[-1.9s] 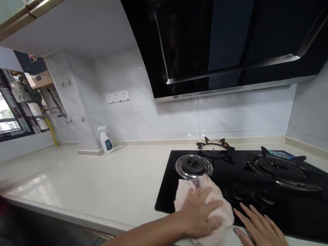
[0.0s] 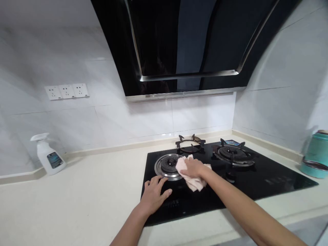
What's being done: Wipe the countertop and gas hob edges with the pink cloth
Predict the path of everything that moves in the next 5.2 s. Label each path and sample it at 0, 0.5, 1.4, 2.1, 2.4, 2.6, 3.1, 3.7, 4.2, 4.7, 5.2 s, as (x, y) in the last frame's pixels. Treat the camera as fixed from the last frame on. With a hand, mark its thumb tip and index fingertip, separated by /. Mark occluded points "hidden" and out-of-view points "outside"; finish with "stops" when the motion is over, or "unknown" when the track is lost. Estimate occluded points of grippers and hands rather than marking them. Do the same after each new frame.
pink cloth: (193, 174) (218, 209) (262, 191) (167, 237) (242, 225) (266, 225) (171, 242) (184, 221) (208, 223) (110, 240) (85, 243)
left hand: (168, 189)/(168, 180) (163, 187)/(166, 182) (165, 186)/(167, 181) (165, 184)/(166, 181) (166, 187)/(166, 180) (167, 188)/(167, 181) (153, 180)/(156, 177) (194, 201)/(190, 185) (236, 237)/(223, 207) (124, 231)/(123, 215) (108, 226)/(106, 215)
right hand: (180, 172)/(184, 162) (210, 204)/(210, 199) (246, 178)/(244, 175) outside/(159, 239) (231, 213)/(231, 213) (249, 209)/(253, 212) (160, 241)/(156, 227) (184, 206)/(177, 196) (221, 197)/(216, 191) (220, 203)/(216, 191) (261, 203)/(254, 200)

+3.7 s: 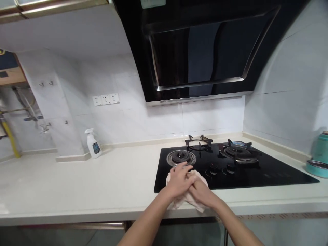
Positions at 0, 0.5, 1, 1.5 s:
pink cloth: (187, 191) (206, 197) (136, 197) (122, 195)
left hand: (194, 177)/(193, 168) (226, 206)/(219, 187) (145, 193)/(144, 185) (135, 189)/(133, 184)
right hand: (188, 181)/(183, 176) (220, 183)/(217, 180) (219, 188)/(218, 181) (251, 186)/(248, 187)

